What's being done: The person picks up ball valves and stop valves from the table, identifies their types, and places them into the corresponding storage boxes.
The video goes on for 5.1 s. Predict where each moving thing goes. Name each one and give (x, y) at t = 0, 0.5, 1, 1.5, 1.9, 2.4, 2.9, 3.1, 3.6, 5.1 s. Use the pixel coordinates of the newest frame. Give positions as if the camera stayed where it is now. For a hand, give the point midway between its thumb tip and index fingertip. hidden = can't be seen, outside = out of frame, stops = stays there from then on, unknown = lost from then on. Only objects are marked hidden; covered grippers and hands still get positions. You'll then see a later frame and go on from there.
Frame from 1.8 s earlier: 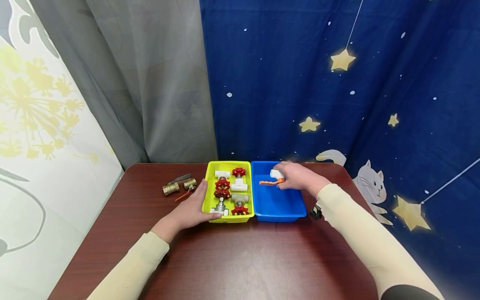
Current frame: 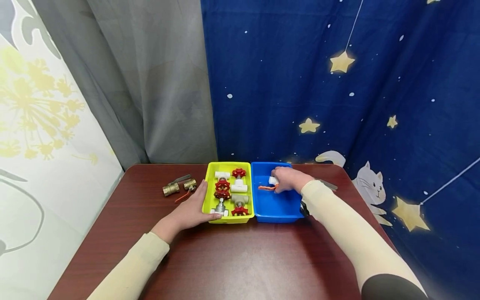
silver ball valve with grey lever: (323, 183) (323, 183) (323, 183) (323, 183) (323, 183) (323, 183) (323, 183) (323, 183) (323, 183) (309, 179)
right hand: (268, 186) (269, 187) (270, 186) (271, 186) (271, 187) (271, 187) (269, 181) (271, 176) (285, 169) (303, 176)

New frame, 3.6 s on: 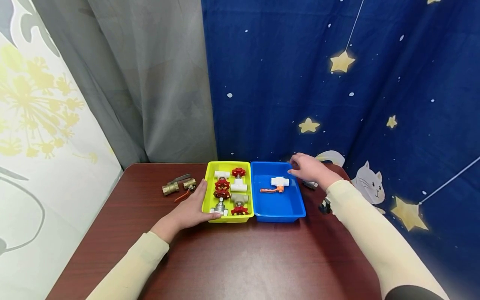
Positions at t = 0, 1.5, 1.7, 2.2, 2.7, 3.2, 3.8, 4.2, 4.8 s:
silver ball valve with grey lever: (311, 183) (309, 179) (309, 179) (308, 179) (308, 179) (308, 180) (309, 180) (307, 177) (302, 167)
right hand: (285, 169) (303, 176) (302, 178) (301, 179) (302, 182) (302, 183) (302, 182) (301, 179) (295, 171)

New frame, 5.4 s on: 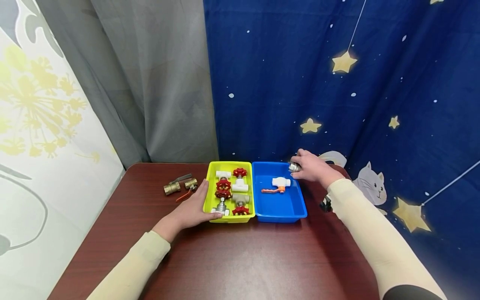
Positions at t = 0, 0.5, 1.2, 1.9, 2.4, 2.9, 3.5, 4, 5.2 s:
silver ball valve with grey lever: (295, 167) (282, 171) (267, 171) (265, 172) (262, 176) (261, 178) stops
right hand: (287, 170) (274, 174) (259, 175) (256, 174) (253, 179) (253, 181) stops

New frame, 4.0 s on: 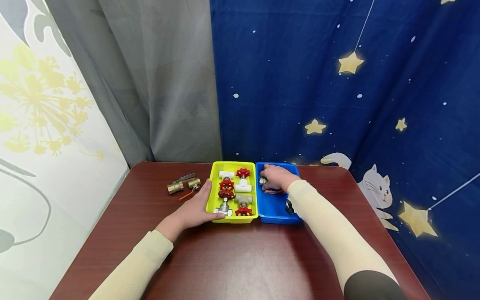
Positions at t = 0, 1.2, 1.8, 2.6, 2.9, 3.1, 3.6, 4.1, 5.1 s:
right hand: (256, 184) (256, 184) (256, 179) (285, 178) (293, 182) (294, 184) (293, 193) (292, 199) (292, 199)

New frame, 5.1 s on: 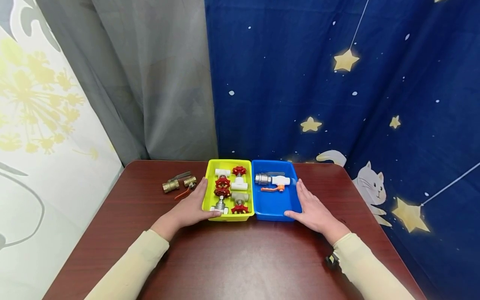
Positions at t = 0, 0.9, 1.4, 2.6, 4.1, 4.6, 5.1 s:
brass ball valve with grey lever: (171, 185) (171, 185) (173, 183) (172, 184) (172, 181) (187, 173) (208, 176)
left hand: (209, 196) (181, 180) (172, 182) (168, 188) (168, 185) (184, 176) (206, 178)

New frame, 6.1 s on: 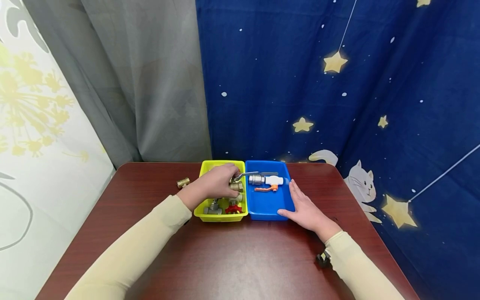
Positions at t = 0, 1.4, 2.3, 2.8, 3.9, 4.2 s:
brass ball valve with grey lever: (236, 185) (261, 189) (264, 196) (263, 198) stops
left hand: (235, 187) (259, 188) (260, 196) (260, 197) stops

